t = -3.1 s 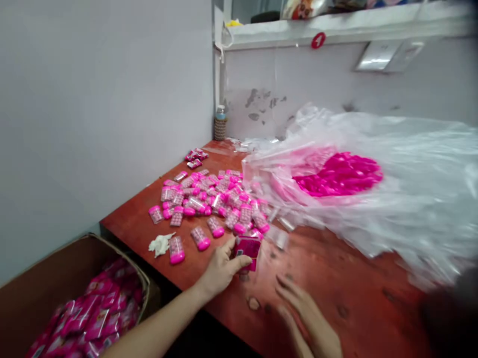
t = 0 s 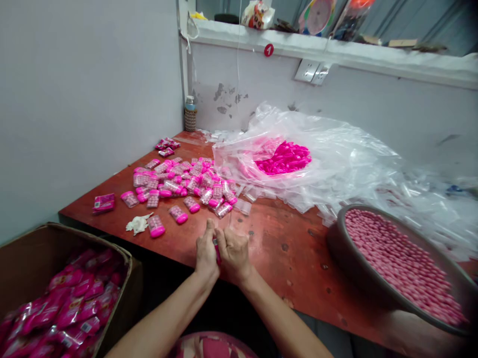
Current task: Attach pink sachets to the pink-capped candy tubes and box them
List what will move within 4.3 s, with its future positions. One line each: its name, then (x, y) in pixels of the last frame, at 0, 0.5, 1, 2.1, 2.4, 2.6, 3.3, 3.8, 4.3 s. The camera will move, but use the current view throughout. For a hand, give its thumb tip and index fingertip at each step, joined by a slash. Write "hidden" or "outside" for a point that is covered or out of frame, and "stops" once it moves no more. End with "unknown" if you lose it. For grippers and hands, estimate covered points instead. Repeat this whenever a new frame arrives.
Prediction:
thin stack of pink sachets: (217, 249) (216, 250) (214, 252) (237, 243) (239, 244) (243, 244) (241, 247) (234, 243) (234, 243)
pink sachet: hidden hidden hidden hidden hidden hidden (243, 240) (240, 243) (226, 244)
right hand: (217, 235)/(215, 242) (199, 242)/(205, 250) (208, 237)/(212, 247) (239, 259)/(238, 248) (259, 257)/(255, 250) (259, 259)/(254, 253) (249, 240)/(250, 231) (245, 238)/(246, 231) (229, 236)/(231, 229)

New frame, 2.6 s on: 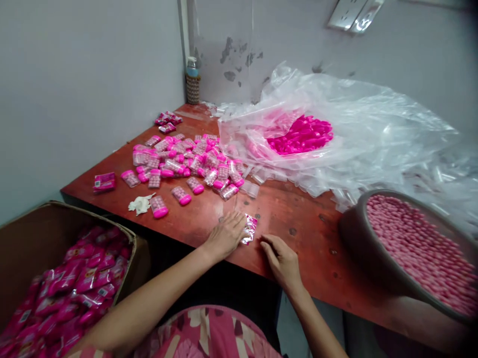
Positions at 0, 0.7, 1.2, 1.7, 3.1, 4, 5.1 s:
pink sachet: hidden (250, 225) (246, 227) (231, 229) (205, 233) (207, 223) (214, 219)
pink-capped candy tube: hidden hidden hidden hidden (254, 193) (237, 235) (226, 238)
left hand: (247, 234)/(248, 218) (247, 233)/(245, 217) (201, 271)/(200, 261) unknown
right hand: (266, 244)/(261, 237) (256, 226)/(258, 215) (252, 223)/(253, 215) (235, 221)/(236, 213) (257, 196)/(257, 195) (238, 245)/(237, 245) (224, 248)/(226, 247)

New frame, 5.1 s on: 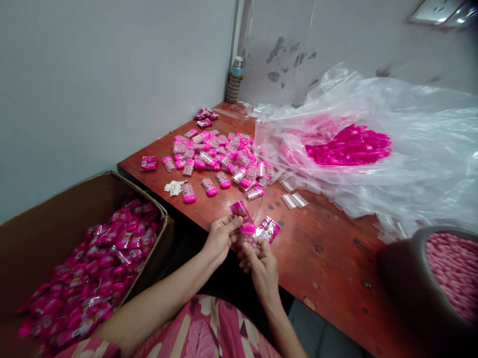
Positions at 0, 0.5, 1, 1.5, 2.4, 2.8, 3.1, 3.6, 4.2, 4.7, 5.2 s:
thin stack of pink sachets: (267, 231) (267, 231) (267, 231) (267, 231) (267, 231) (267, 231) (267, 231) (249, 223) (253, 225) (248, 221) (248, 221)
pink sachet: (240, 214) (245, 212) (246, 216) (248, 218) (245, 226) (238, 228) (176, 219) hidden hidden hidden hidden
pink-capped candy tube: (248, 235) (254, 234) (251, 237) (252, 235) (248, 237) (239, 232) (177, 220) hidden hidden hidden hidden
pink sachet: hidden hidden hidden hidden hidden hidden hidden hidden (257, 219) (239, 227) (222, 216)
left hand: (244, 219)/(243, 220) (252, 225)/(251, 222) (253, 225)/(251, 231) (255, 231)/(255, 239) (252, 236)/(252, 249) (248, 239)/(248, 248) (179, 226)/(191, 226) (247, 229)/(250, 214) (252, 229)/(254, 212) (238, 227)/(238, 235) (220, 209)/(222, 215)
right hand: (246, 243)/(247, 244) (250, 241)/(249, 243) (248, 243)/(250, 245) (251, 245)/(252, 248) (248, 245)/(248, 251) (248, 245)/(247, 245) (254, 243)/(252, 239) (252, 243)/(252, 225) (263, 223)/(268, 212) (258, 193)/(263, 198) (255, 194)/(258, 198)

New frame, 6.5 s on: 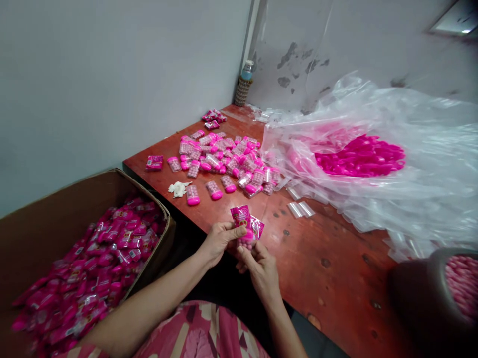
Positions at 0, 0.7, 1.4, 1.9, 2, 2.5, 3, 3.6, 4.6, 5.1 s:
thin stack of pink sachets: (255, 229) (255, 229) (255, 229) (254, 238) (256, 239) (250, 231) stops
pink sachet: (241, 219) (239, 222) (165, 214) (165, 214) (165, 214) hidden hidden hidden hidden hidden
pink-capped candy tube: (247, 241) (242, 243) (165, 215) (165, 215) (165, 215) hidden hidden hidden hidden hidden
pink sachet: hidden hidden hidden (260, 226) (261, 229) (249, 230) (237, 238) (192, 237) (221, 213) (229, 219)
pink-capped candy tube: (192, 195) (192, 195) (192, 195) (192, 195) (192, 195) (192, 195) (192, 195) (192, 200) (229, 230) (232, 233)
left hand: (247, 229)/(247, 236) (247, 232)/(246, 237) (249, 236)/(248, 219) (255, 235)/(261, 227) (254, 238)/(259, 225) (160, 227)/(160, 216) (238, 236)/(239, 243) (193, 231)/(195, 235) (222, 217)/(225, 224) (235, 230)/(235, 240)
right hand: (241, 248)/(242, 248) (247, 253)/(249, 240) (270, 241)/(268, 243) (268, 233)/(271, 226) (266, 230)/(270, 223) (256, 227)/(262, 221) (243, 232)/(245, 225) (194, 195)/(193, 195) (224, 241)/(225, 241) (230, 239)/(231, 245)

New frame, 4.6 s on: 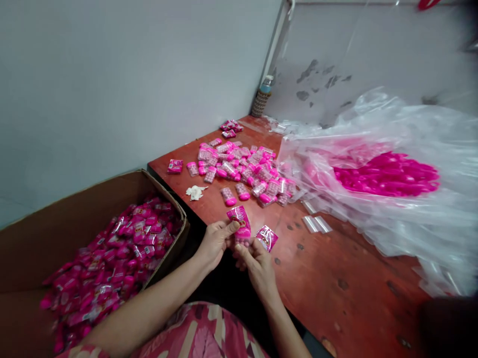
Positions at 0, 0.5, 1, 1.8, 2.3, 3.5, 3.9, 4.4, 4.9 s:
pink sachet: hidden hidden hidden hidden (279, 236) (233, 221) (244, 222) (258, 223) (263, 222)
pink-capped candy tube: hidden hidden hidden hidden hidden (281, 183) (258, 239) (262, 242) (264, 241)
left hand: (239, 223)/(240, 230) (251, 237)/(249, 247) (242, 236)/(243, 243) (265, 247)/(266, 230) (270, 245)/(276, 239) (233, 216)/(234, 219) (242, 218)/(242, 220) (261, 229)/(260, 229) (269, 236)/(267, 242)
right hand: (238, 246)/(239, 247) (245, 245)/(244, 251) (244, 249)/(247, 243) (287, 251)/(285, 249) (281, 244)/(285, 238) (279, 199)/(277, 203) (257, 247)/(255, 247) (259, 249)/(258, 248) (262, 247)/(261, 248)

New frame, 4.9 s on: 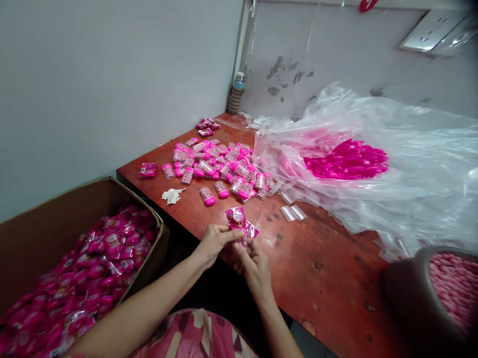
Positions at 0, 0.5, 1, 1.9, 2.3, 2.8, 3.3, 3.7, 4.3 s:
pink sachet: (236, 219) (236, 223) (235, 229) (227, 233) (131, 222) hidden hidden hidden hidden
pink-capped candy tube: (240, 238) (239, 240) (237, 241) (228, 238) (131, 223) hidden hidden hidden hidden
pink sachet: hidden hidden hidden hidden hidden hidden (240, 234) (221, 229) (216, 216)
left hand: (244, 232)/(244, 239) (244, 238)/(243, 249) (239, 238)/(242, 251) (235, 242)/(236, 250) (193, 230)/(201, 217) (245, 237)/(251, 232) (239, 232)/(243, 236) (223, 225)/(223, 233) (213, 211)/(213, 213)
right hand: (239, 244)/(239, 245) (241, 247)/(239, 251) (239, 248)/(238, 254) (235, 253)/(236, 253) (260, 249)/(257, 249) (265, 245)/(264, 243) (245, 230)/(247, 223) (252, 192)/(240, 187) (241, 228)/(243, 230)

